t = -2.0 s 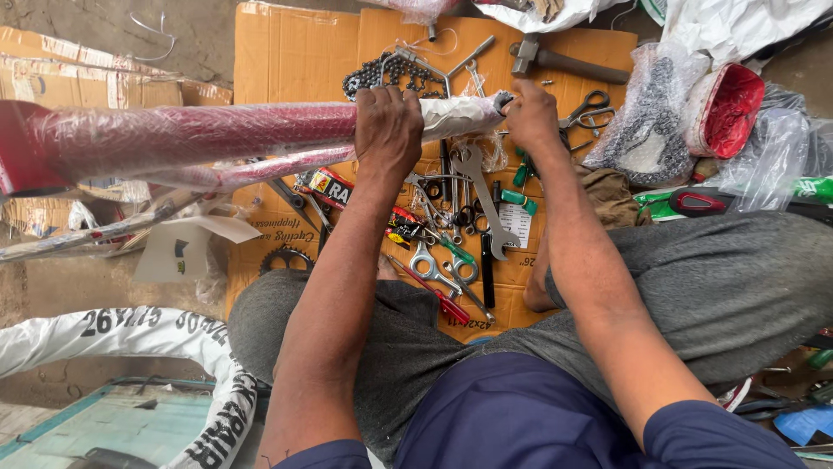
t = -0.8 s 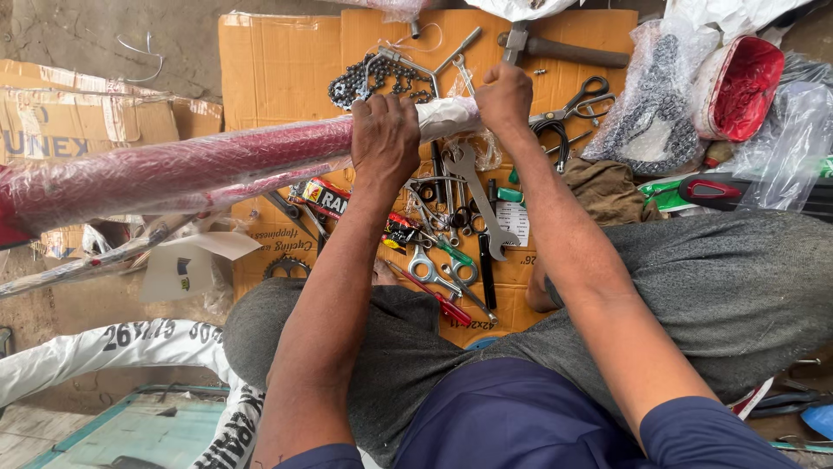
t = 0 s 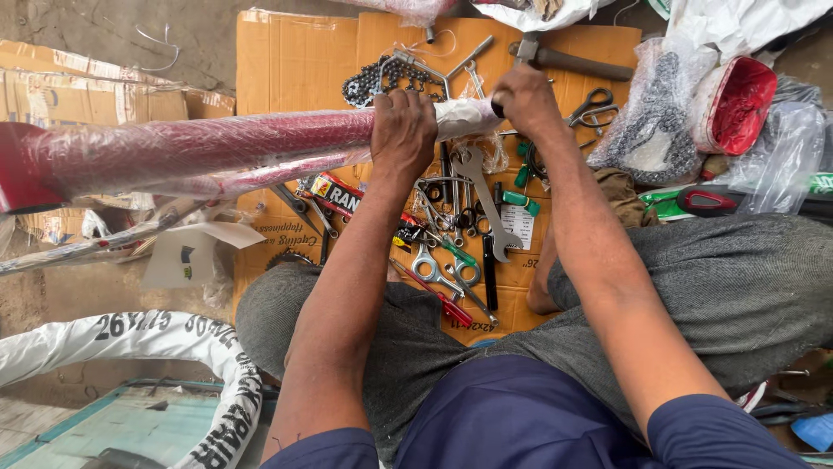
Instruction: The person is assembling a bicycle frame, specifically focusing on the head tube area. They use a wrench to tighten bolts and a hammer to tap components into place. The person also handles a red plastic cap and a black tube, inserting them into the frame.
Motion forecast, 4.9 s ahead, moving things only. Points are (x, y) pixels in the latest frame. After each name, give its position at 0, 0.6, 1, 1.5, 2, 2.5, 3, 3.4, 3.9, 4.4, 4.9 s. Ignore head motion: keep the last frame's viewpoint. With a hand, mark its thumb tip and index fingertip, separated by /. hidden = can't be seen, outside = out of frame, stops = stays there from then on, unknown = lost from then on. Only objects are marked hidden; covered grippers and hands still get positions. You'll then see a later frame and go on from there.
red bicycle frame in plastic wrap: (247, 141) (243, 142) (214, 149) (226, 149) (200, 111) (167, 133) (226, 158) (249, 152) (238, 145) (241, 101) (250, 82)
left hand: (417, 120)/(411, 116) (425, 123)/(419, 113) (406, 172)/(392, 162) (253, 160)/(274, 162) (240, 155)/(247, 149) (199, 130)/(205, 114) (269, 137)/(260, 120) (281, 130)/(266, 117) (269, 126)/(239, 121) (270, 78)/(272, 80) (298, 48)/(292, 50)
right hand: (500, 93)/(497, 93) (567, 38)/(586, 16) (468, 120)/(468, 91) (430, 130)/(443, 101) (434, 106)/(450, 61) (362, 129)/(353, 78) (408, 127)/(399, 122) (398, 124)/(390, 99) (507, 100)/(522, 59) (526, 111)/(532, 96) (491, 231)/(499, 206)

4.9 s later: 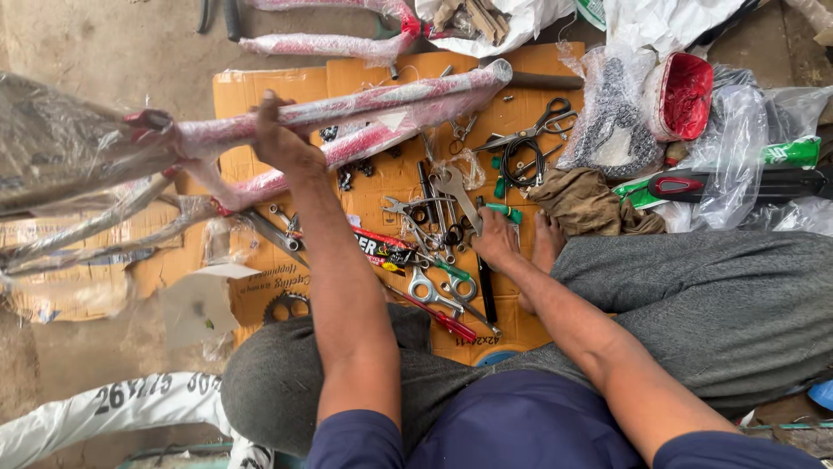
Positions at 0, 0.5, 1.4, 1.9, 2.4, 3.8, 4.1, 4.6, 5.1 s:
red bicycle frame in plastic wrap: (228, 132) (227, 124) (232, 121) (234, 142) (235, 143) (226, 136) (232, 146) (234, 141) (230, 151)
large flat steel wrench: (465, 202) (510, 87) (531, 50) (514, 70) (510, 91) (496, 69) (511, 81) (521, 98) (519, 126)
left hand: (270, 94)/(265, 97) (309, 90)/(304, 91) (320, 95)/(319, 94) (319, 101)/(319, 102) (319, 100)/(316, 99) (320, 102)/(316, 102) (319, 102)/(320, 100) (322, 103)/(319, 103) (322, 111)/(319, 110)
right hand: (479, 239)/(482, 214) (509, 136)/(521, 115) (517, 95)/(529, 73) (515, 111)/(528, 63) (500, 128)/(531, 87) (514, 102)/(521, 73) (520, 100)/(531, 96) (515, 121)/(524, 110) (510, 108)/(518, 89)

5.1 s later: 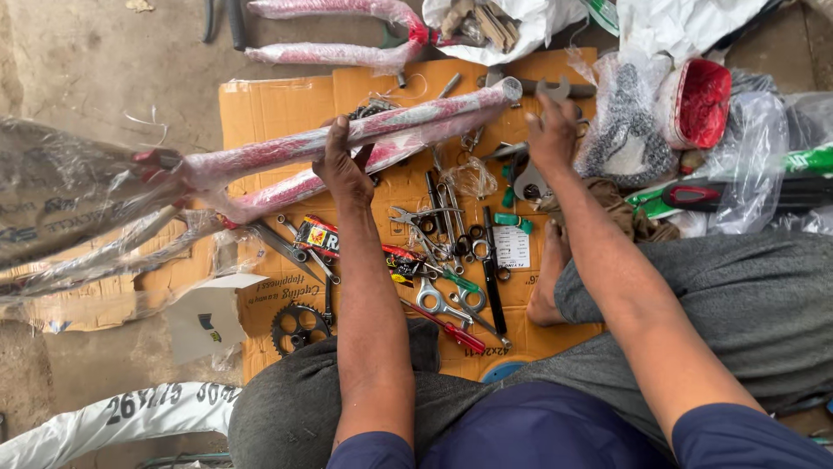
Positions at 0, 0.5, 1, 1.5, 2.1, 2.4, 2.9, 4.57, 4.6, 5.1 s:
red bicycle frame in plastic wrap: (247, 160) (246, 165) (246, 165) (251, 166) (251, 169) (248, 170) (255, 180) (324, 154) (320, 153) (312, 162)
torn scrap of clear plastic wrap: hidden hidden hidden hidden (507, 86) (586, 51) hidden hidden hidden hidden
left hand: (340, 121)/(336, 119) (339, 124)/(339, 119) (341, 126)/(334, 122) (341, 128)/(335, 124) (341, 133)/(332, 128) (343, 131)/(336, 126) (307, 153)/(304, 139) (272, 150)/(226, 139) (279, 158)/(239, 148) (269, 171)/(244, 183)
right hand: (529, 116)/(538, 98) (500, 106)/(511, 97) (508, 91)/(506, 93) (511, 104)/(511, 72) (509, 90)/(505, 76) (602, 35)/(602, 17) (459, 127)/(452, 101) unknown

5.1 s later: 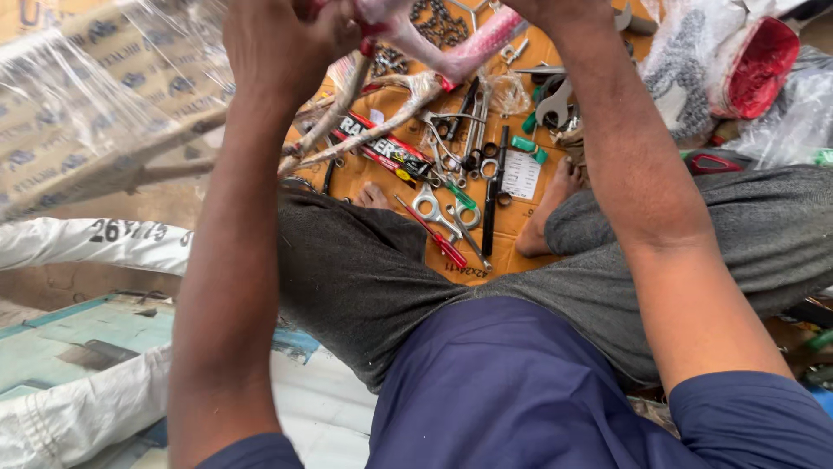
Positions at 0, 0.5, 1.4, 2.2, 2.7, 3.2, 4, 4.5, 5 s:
red bicycle frame in plastic wrap: (391, 23) (382, 17) (394, 8) (395, 11) (400, 9) outside (362, 12) outside (368, 42)
large flat steel wrench: (560, 98) (560, 98) (606, 65) (615, 20) stops
left hand: (348, 18)/(320, 23) (496, 3)/outside (502, 4)/outside (498, 2)/outside (512, 4)/outside outside (336, 40)/(329, 42) (363, 83)/(362, 62) (337, 74)/(331, 34)

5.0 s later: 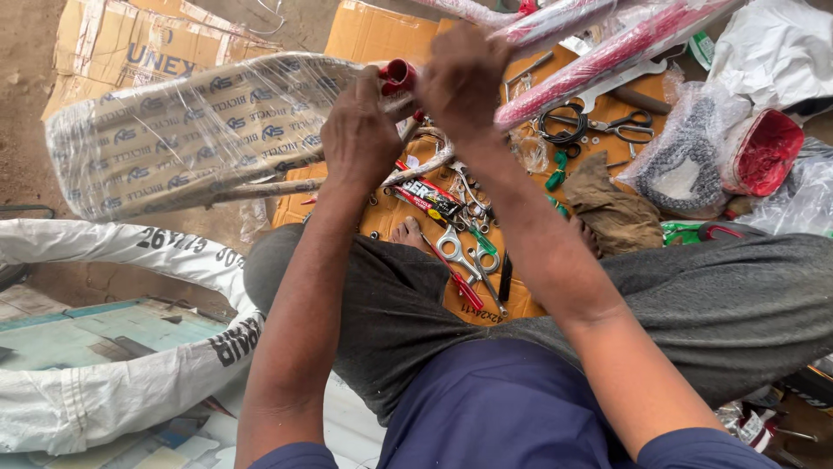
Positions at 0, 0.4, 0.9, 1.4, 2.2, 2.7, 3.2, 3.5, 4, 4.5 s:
red bicycle frame in plastic wrap: (406, 85) (395, 88) (422, 85) (418, 82) (421, 76) (434, 105) (447, 104) stops
left hand: (377, 109)/(376, 76) (399, 110)/(383, 72) (409, 113)/(382, 70) (399, 111)/(382, 74) (381, 93)/(366, 77) (414, 133)/(409, 119) (419, 127)/(408, 126) stops
right hand: (442, 52)/(441, 58) (405, 100)/(400, 67) (431, 155)/(434, 151) (411, 150)/(416, 150) (438, 186)/(431, 189) (429, 134)/(417, 131) (431, 139)/(431, 141) (431, 136)/(429, 131) (429, 143)/(424, 127) (432, 134)/(431, 126)

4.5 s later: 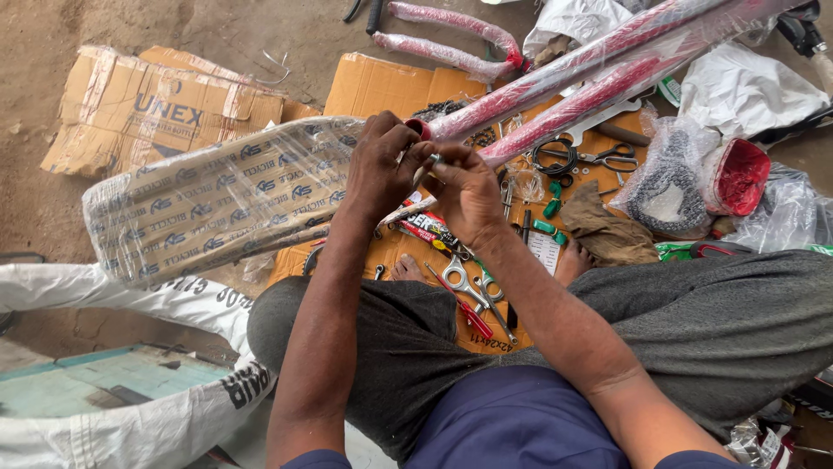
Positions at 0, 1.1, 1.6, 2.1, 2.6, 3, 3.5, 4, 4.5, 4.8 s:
red bicycle frame in plastic wrap: (453, 126) (465, 129) (482, 124) (421, 126) stops
small steel bolt: (431, 159) (414, 148) (408, 143) (354, 118) (362, 130) hidden hidden hidden hidden hidden
small steel nut: hidden (428, 151) (423, 142) (446, 81) (433, 72) stops
left hand: (431, 148)/(418, 146) (397, 128)/(398, 153) (386, 131)/(391, 154) (345, 111)/(352, 101) (346, 103)/(351, 100) (381, 113)/(388, 117) stops
right hand: (442, 154)/(440, 147) (415, 156)/(420, 141) (426, 143)/(424, 133) (438, 81)/(445, 69) (425, 69)/(429, 60) (425, 76)/(431, 66) stops

